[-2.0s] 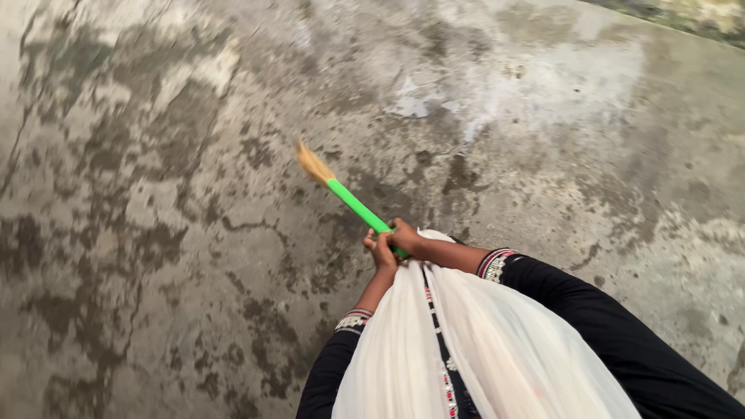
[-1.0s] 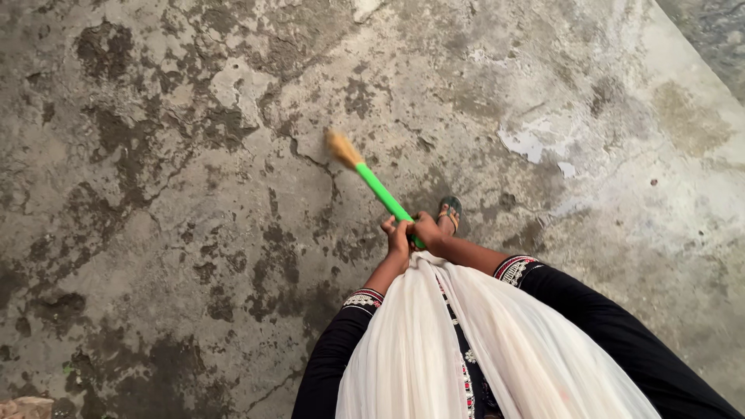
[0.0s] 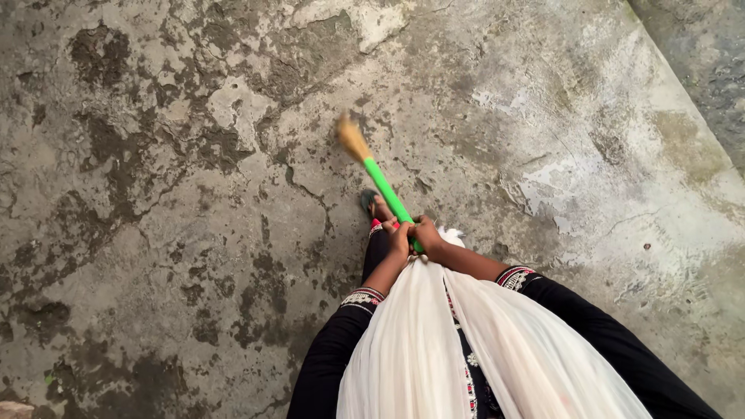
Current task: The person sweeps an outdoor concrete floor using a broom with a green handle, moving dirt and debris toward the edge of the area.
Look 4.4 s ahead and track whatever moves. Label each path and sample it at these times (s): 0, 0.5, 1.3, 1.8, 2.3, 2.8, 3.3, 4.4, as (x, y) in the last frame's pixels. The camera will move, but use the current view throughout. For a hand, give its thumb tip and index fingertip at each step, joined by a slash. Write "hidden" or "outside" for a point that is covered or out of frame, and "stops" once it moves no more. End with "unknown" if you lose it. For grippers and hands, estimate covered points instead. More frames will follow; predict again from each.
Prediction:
green-handled broom: (382, 182) (426, 110) (379, 82) (337, 29) outside outside outside outside
left hand: (410, 220)/(397, 216) (406, 156)/(408, 148) (372, 114)/(372, 112) (334, 84)/(334, 78) (365, 22)/(370, 21) outside outside outside
right hand: (408, 231)/(410, 223) (400, 158)/(415, 156) (367, 120)/(370, 126) (332, 91)/(345, 90) (361, 32)/(373, 39) outside outside outside/(381, 2)

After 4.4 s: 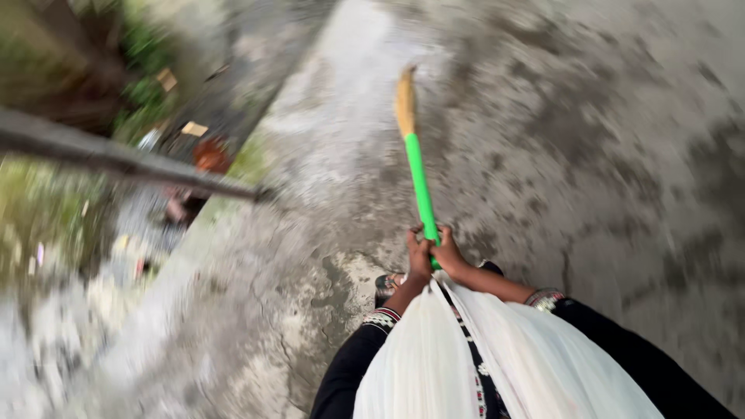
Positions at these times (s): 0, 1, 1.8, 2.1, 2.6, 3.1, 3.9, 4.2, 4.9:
green-handled broom: (417, 166) (699, 276) outside outside outside outside outside outside outside
left hand: (428, 238)/(423, 224) (645, 299)/(649, 293) outside outside outside outside outside outside outside
right hand: (427, 244)/(434, 224) (623, 295)/(634, 299) (738, 292)/(741, 305) outside outside outside outside outside outside

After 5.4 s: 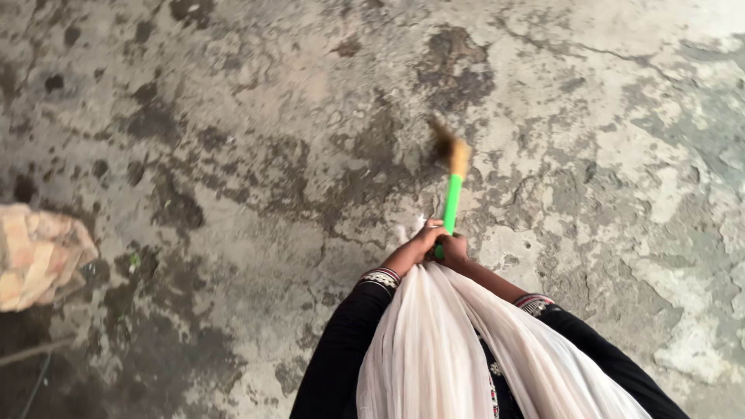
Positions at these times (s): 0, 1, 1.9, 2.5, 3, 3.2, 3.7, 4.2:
green-handled broom: (453, 192) (514, 134) (556, 84) (605, 46) (720, 74) (705, 68) outside outside
left hand: (449, 228)/(445, 219) (496, 166)/(497, 158) (518, 119)/(521, 113) (593, 87)/(580, 81) (665, 97)/(662, 94) (669, 103)/(660, 95) outside outside
right hand: (437, 233)/(434, 235) (480, 166)/(478, 168) (504, 122)/(528, 124) (583, 89)/(582, 92) (652, 94)/(660, 105) (656, 100)/(658, 109) (744, 79)/outside outside

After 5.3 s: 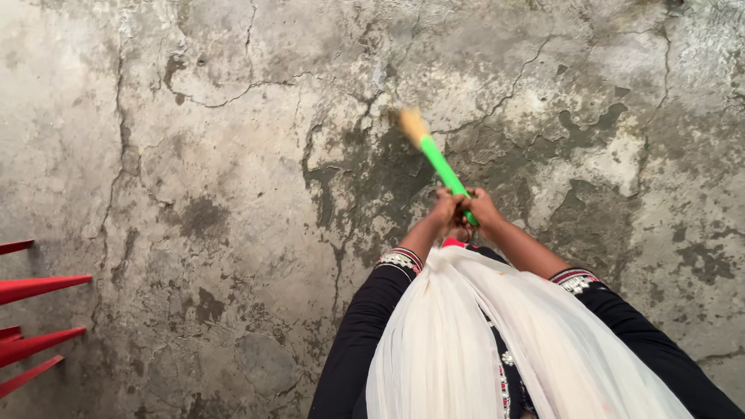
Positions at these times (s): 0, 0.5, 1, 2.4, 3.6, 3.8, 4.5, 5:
green-handled broom: (439, 163) (455, 170) (528, 64) (590, 105) (705, 289) (715, 297) outside outside
left hand: (466, 192)/(468, 195) (523, 199)/(523, 203) (534, 148)/(515, 133) (559, 145)/(555, 136) (659, 271)/(656, 274) (689, 266)/(679, 272) outside outside
right hand: (461, 206)/(463, 191) (525, 210)/(513, 194) (522, 157)/(536, 138) (541, 151)/(541, 152) (664, 263)/(661, 261) (682, 255)/(679, 256) outside outside

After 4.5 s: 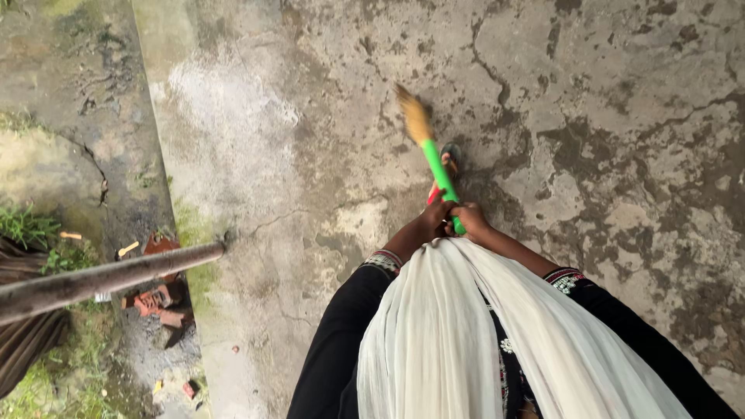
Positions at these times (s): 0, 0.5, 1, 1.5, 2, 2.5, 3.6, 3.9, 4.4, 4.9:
green-handled broom: (434, 161) (448, 93) (424, 37) outside outside outside outside outside outside outside
left hand: (455, 202)/(446, 188) (446, 122)/(448, 115) (461, 54)/(459, 66) outside outside outside outside outside outside outside
right hand: (447, 210)/(446, 209) (440, 133)/(438, 133) (456, 55)/(454, 59) (464, 6)/(463, 9) outside outside outside outside outside outside

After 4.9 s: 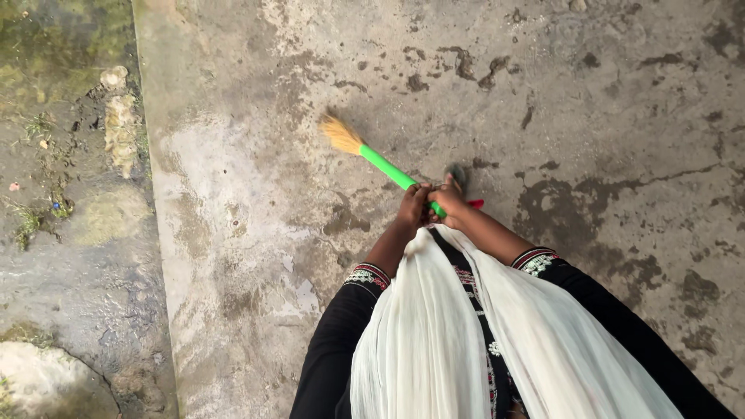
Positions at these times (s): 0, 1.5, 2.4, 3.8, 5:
green-handled broom: (384, 165) outside outside outside outside
left hand: (426, 187)/(429, 189) outside/(450, 5) outside outside outside
right hand: (430, 197)/(439, 181) (435, 15)/(437, 15) outside outside outside

